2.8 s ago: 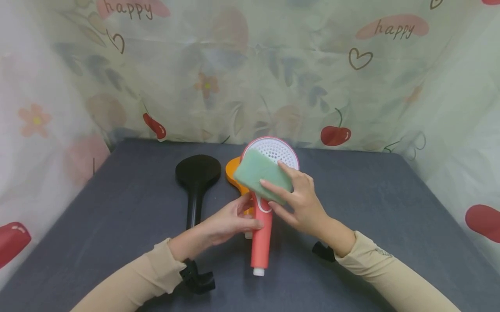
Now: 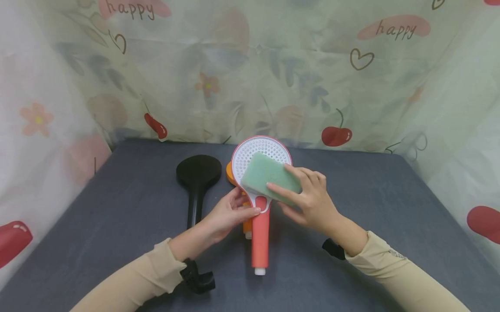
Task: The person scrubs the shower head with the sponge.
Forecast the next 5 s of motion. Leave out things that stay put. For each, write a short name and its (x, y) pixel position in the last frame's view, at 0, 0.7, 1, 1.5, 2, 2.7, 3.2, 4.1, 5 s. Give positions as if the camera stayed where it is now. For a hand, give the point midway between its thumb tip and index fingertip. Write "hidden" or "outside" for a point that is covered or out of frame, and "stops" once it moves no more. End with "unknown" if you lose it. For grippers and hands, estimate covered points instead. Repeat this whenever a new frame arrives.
pink shower head: (261, 194) (257, 189) (258, 187) (259, 188) (257, 181) (256, 180) (253, 180) (246, 177) (247, 180)
green sponge: (270, 179) (283, 176) (277, 184) (278, 184) (272, 207) (268, 224) (274, 207) (266, 228) (270, 208)
left hand: (258, 195) (257, 193) (255, 190) (249, 179) (244, 177) (244, 176) (240, 175) (233, 171) (234, 175)
right hand: (276, 191) (286, 190) (280, 199) (281, 199) (279, 218) (281, 229) (282, 217) (279, 230) (278, 222)

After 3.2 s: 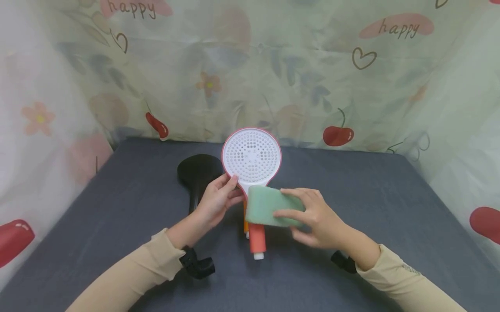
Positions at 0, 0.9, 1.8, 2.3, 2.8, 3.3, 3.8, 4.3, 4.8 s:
pink shower head: (254, 179) (247, 176) (247, 179) (243, 178) (245, 179) (247, 180) (239, 176) (248, 180) (252, 182)
green sponge: (274, 207) (266, 228) (271, 208) (270, 234) (268, 211) (268, 204) (268, 235) (268, 208) (266, 218)
left hand: (240, 175) (234, 171) (235, 174) (229, 171) (231, 172) (234, 174) (227, 168) (235, 173) (247, 178)
right hand: (283, 217) (280, 230) (279, 222) (282, 240) (279, 225) (277, 220) (279, 243) (277, 223) (278, 228)

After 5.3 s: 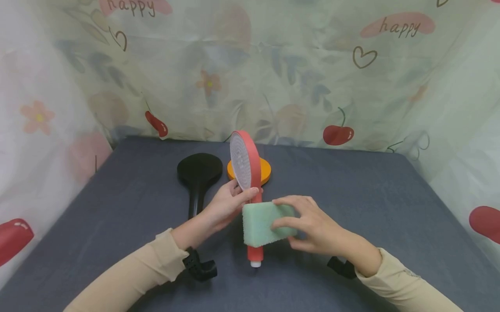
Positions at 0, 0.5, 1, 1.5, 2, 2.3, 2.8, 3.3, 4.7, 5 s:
pink shower head: (252, 182) (251, 180) (253, 176) (253, 180) (254, 175) (254, 179) (253, 177) (248, 173) stops
green sponge: (268, 223) (270, 221) (274, 201) (267, 229) (270, 202) (267, 208) (269, 207) (265, 232) (265, 231) (265, 212)
left hand: (255, 183) (254, 182) (251, 183) (249, 178) (248, 180) (248, 180) (246, 176) (241, 171) (238, 168) (237, 168)
right hand: (281, 230) (282, 230) (282, 214) (280, 234) (277, 215) (275, 222) (277, 221) (277, 238) (277, 237) (276, 222)

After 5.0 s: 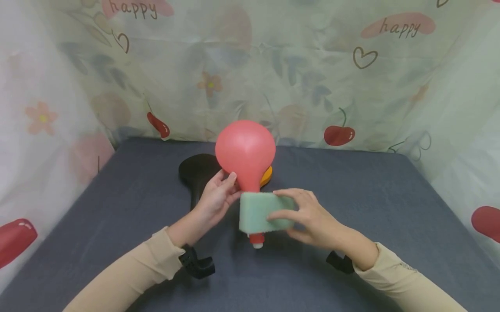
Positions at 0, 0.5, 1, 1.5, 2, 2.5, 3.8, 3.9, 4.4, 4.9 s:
pink shower head: (248, 170) (243, 166) (248, 166) (241, 158) (239, 155) (231, 154) (221, 151) (220, 149) (220, 149) (219, 145)
green sponge: (266, 212) (266, 221) (269, 196) (269, 205) (268, 209) (273, 211) (277, 200) (280, 199) stops
left hand: (238, 168) (234, 164) (238, 167) (231, 160) (228, 157) (221, 153) (212, 150) stops
right hand: (276, 222) (276, 232) (274, 211) (273, 213) (270, 209) (274, 210) (278, 204) (281, 200) (285, 193) (287, 191)

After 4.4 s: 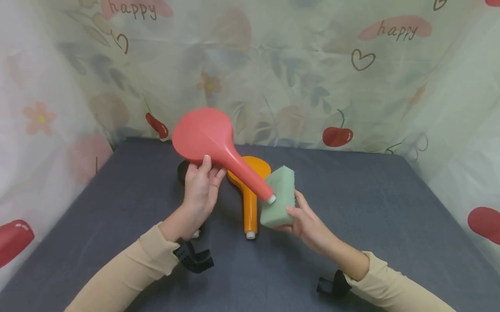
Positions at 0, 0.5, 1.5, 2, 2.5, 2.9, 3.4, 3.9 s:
pink shower head: (220, 150) (218, 145) (237, 162) (257, 177) (279, 183) (287, 186) (295, 186) (301, 186)
green sponge: (279, 198) (281, 199) (284, 188) (296, 181) (318, 171) (333, 172) (338, 174) (340, 176)
left hand: (209, 149) (211, 149) (229, 163) (248, 173) (268, 177) (277, 176) (286, 177) (293, 178)
right hand: (284, 194) (286, 192) (288, 190) (299, 183) (318, 173) (332, 172) (336, 175) (337, 177)

